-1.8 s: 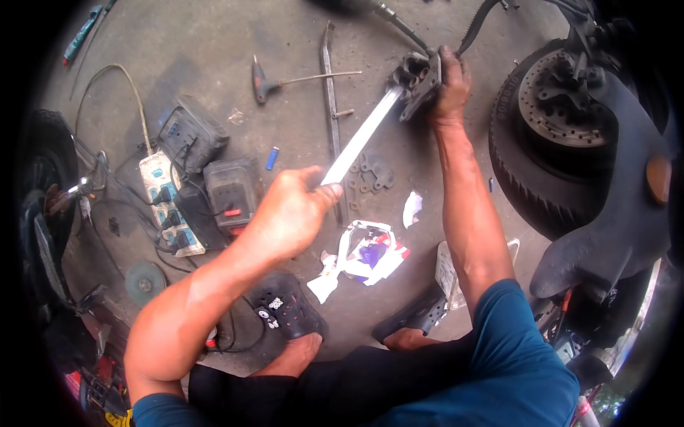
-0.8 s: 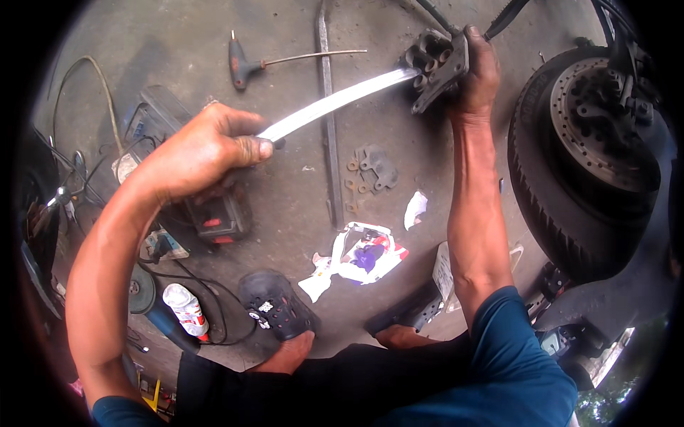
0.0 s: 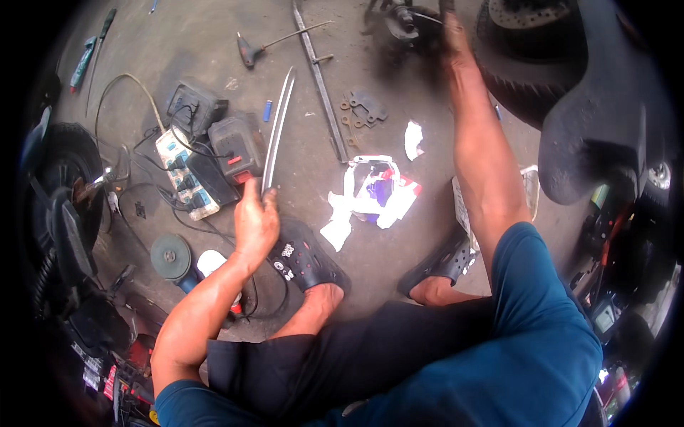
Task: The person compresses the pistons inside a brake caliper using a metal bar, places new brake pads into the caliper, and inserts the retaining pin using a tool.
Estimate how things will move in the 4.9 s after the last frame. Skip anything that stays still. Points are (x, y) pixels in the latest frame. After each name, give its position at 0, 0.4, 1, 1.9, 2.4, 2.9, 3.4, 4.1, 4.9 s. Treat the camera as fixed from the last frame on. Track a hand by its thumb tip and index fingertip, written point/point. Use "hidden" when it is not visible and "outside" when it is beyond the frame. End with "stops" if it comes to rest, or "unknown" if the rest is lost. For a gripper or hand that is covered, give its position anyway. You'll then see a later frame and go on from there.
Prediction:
flat silver metal bar: (277, 133) (286, 151) stops
purple brake pad: (381, 190) (381, 190) (381, 190) (381, 192) (383, 188) (386, 176) (410, 159) (374, 164) (378, 141)
purple brake pad: hidden hidden hidden (372, 199) (365, 194) (356, 187) (371, 178) (353, 165) (383, 183)
clear plastic blister pack with white edges: (372, 184) (372, 184) (302, 188) (334, 186) stops
left hand: (271, 191)/(266, 186) (316, 224)/(312, 187) (277, 220)/(290, 195) (376, 213)/(362, 193) (374, 210)/(366, 187) (364, 192)/(356, 171) (369, 193)/(355, 163) (360, 173)/(356, 163) (367, 141)/(362, 128)
right hand: outside/(413, 3) (449, 41)/(442, 37) (399, 204)/(400, 193) (394, 206)/(386, 197) (387, 188)/(384, 175) (398, 170)/(387, 165) (419, 154)/(409, 157) (379, 162)/(373, 157) (391, 132)/(379, 134)

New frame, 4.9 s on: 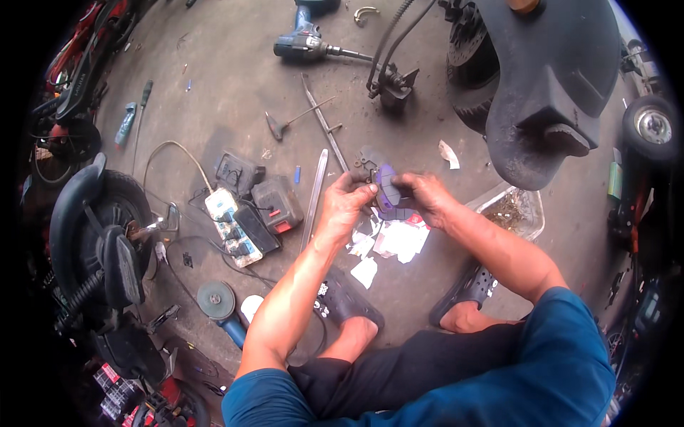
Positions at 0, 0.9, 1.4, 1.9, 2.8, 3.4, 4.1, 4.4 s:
purple brake pad: (388, 187) (382, 194) (398, 173) (400, 185) (384, 148) (338, 136) (377, 122) (361, 144)
purple brake pad: (389, 213) (389, 213) (389, 213) (389, 213) (363, 203) (346, 196) (296, 148) (311, 146)
left hand: (377, 186)/(373, 177) (373, 191)/(371, 180) (386, 173)/(385, 163) (394, 179)/(392, 167) (409, 224)/(410, 217) (352, 198)/(355, 192) (304, 167)/(307, 152) (319, 161)/(307, 133)
right hand: (397, 177)/(389, 181) (391, 186)/(377, 183) (406, 165)/(384, 165) (409, 179)/(391, 174) (390, 138)/(374, 137) (346, 125)/(328, 120) (384, 116)/(368, 112) (367, 135)/(358, 124)

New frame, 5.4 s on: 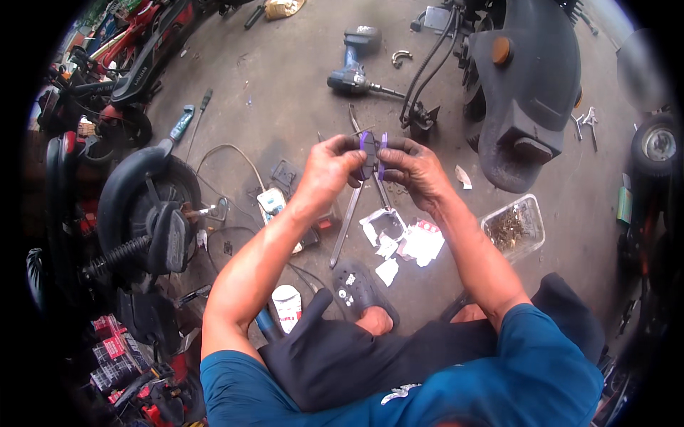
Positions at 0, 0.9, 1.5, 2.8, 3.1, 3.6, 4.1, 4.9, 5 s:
brake caliper: (421, 118) (421, 118) (421, 118) (402, 131) (414, 139) (422, 139) (408, 139) (396, 123) (399, 123)
purple brake pad: (383, 156) (382, 163) (378, 172) (355, 131) (361, 107) (347, 123) (355, 114) (386, 131) (390, 129)
purple brake pad: (367, 155) (370, 163) (372, 170) (351, 133) (357, 108) (343, 124) (351, 116) (380, 130) (384, 128)
left hand: (367, 152)/(367, 146) (381, 182)/(373, 159) (373, 179)/(372, 164) (355, 133)/(355, 129) (351, 109)/(352, 102) (337, 126)/(342, 117) (346, 119)/(351, 112) (388, 137)/(381, 132) (389, 136)/(382, 131)
right hand: (386, 150)/(383, 144) (381, 164)/(385, 154) (381, 170)/(376, 161) (422, 122)/(421, 127) (432, 108)/(402, 111) (431, 108)/(392, 110) (410, 105)/(385, 112) (402, 101)/(392, 105) (403, 101)/(394, 106)

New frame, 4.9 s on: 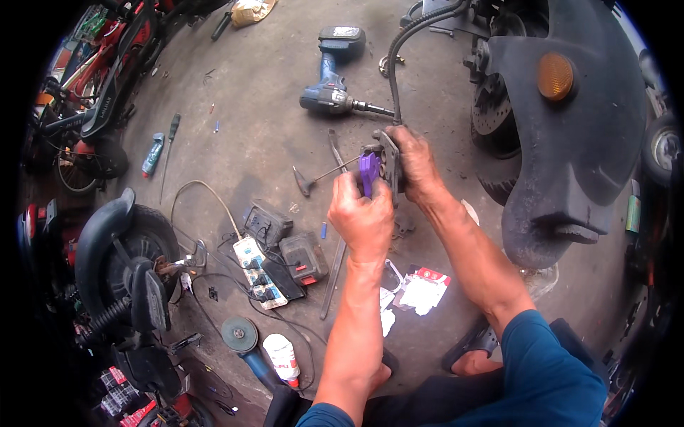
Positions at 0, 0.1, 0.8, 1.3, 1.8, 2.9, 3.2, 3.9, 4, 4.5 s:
brake caliper: (387, 162) (390, 162) (392, 163) (389, 161) (392, 161) (383, 159) (387, 161) (390, 178) (389, 179) (404, 186)
purple brake pad: (373, 173) (378, 169) (383, 158) (383, 153) (387, 155) (383, 156) (385, 152) (393, 181) (391, 182) (401, 194)
purple brake pad: (366, 174) (371, 170) (376, 159) (378, 154) (381, 155) (375, 157) (378, 152) (383, 183) (381, 185) (393, 196)
left hand: (376, 180)/(367, 174) (378, 179)/(369, 173) (383, 166)/(378, 164) (386, 166)/(382, 166) (384, 169)/(376, 165) (378, 171)/(367, 159) (385, 156)/(377, 157) (389, 246)/(352, 177) (386, 247)/(343, 184) (399, 208)/(358, 175)
right hand: (393, 128)/(381, 133) (395, 128)/(384, 133) (395, 128)/(387, 134) (397, 127)/(387, 133) (397, 130)/(388, 135) (392, 124)/(381, 129) (397, 125)/(383, 131) (391, 131)/(359, 139) (389, 131)/(355, 136) (406, 141)/(375, 149)

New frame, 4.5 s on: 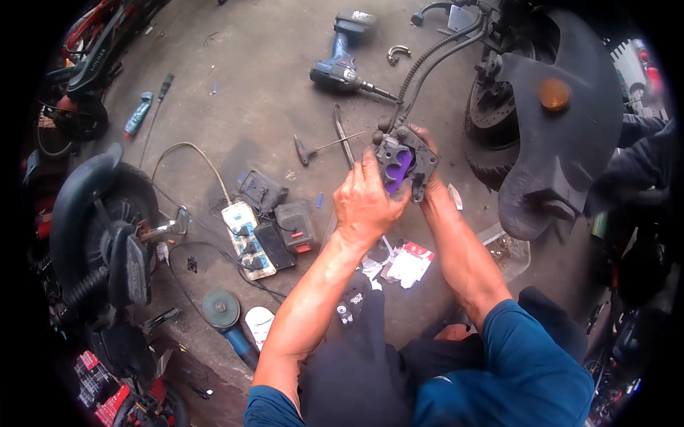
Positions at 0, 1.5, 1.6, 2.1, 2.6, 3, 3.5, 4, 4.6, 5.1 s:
brake caliper: (404, 163) (406, 148) (417, 154) (420, 157) (418, 157) (417, 155) (411, 153) (410, 151) (412, 153) (413, 155)
purple brake pad: (403, 170) (406, 152) (418, 162) (422, 162) (419, 162) (417, 160) (411, 157) (409, 155) (413, 157) (414, 159)
purple brake pad: (395, 171) (399, 152) (413, 162) (417, 163) (413, 163) (411, 161) (405, 157) (404, 155) (406, 158) (407, 160)
T-handle hex key: (315, 151) (315, 151) (321, 148) (330, 144) (361, 184) (365, 171) (377, 146) (373, 150) (367, 183) (381, 180)
left hand: (402, 181)/(369, 147) (358, 167)/(350, 152) (328, 164)/(321, 145) (333, 152)/(330, 147) (352, 208)/(359, 185) (355, 190)/(363, 172) (372, 150)/(378, 140) (356, 162)/(361, 154) (354, 197)/(359, 188) (375, 197)/(376, 186)
right hand: (414, 123)/(383, 126) (413, 107)/(395, 117) (416, 114)/(396, 125) (422, 119)/(396, 129) (417, 117)/(394, 127) (413, 117)/(395, 127) stops

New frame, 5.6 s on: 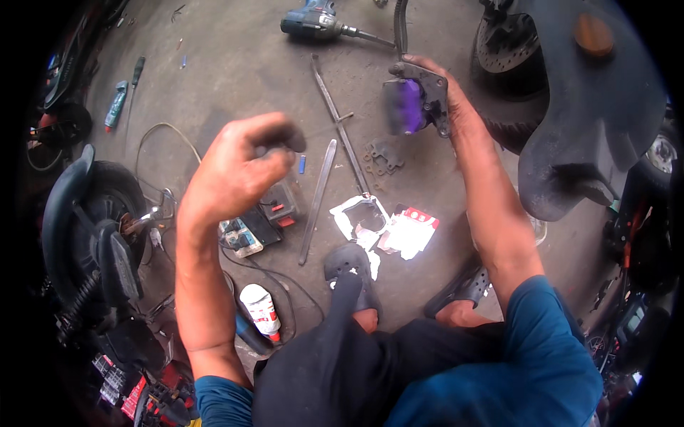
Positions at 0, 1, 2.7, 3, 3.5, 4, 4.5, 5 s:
brake caliper: (416, 101) (413, 103) (402, 102) (402, 105) (400, 103) (392, 98) stops
purple brake pad: (414, 106) (414, 107) (401, 105) (401, 108) (398, 107) (391, 103) stops
purple brake pad: (406, 107) (406, 108) (393, 105) (393, 108) (390, 107) (384, 103) (378, 103) (381, 98)
T-handle hex key: (285, 146) (296, 114) stops
metal retaining pin: (345, 116) (353, 102) (370, 90) (375, 93) (371, 93) (361, 88) hidden hidden
left hand: (291, 154)/(299, 144) (348, 115)/(345, 109) (369, 92)/(361, 89) (369, 99)/(367, 98) (370, 95)/(367, 95) (357, 92)/(354, 101) (378, 93)/(356, 80) (382, 100)/(364, 81)
right hand: (412, 58)/(395, 71) (408, 57)/(389, 70) (401, 56)/(386, 66) (404, 57)/(387, 69) (404, 55)/(387, 65) (392, 51)/(376, 63) (394, 52)/(381, 61) (397, 53)/(384, 61)

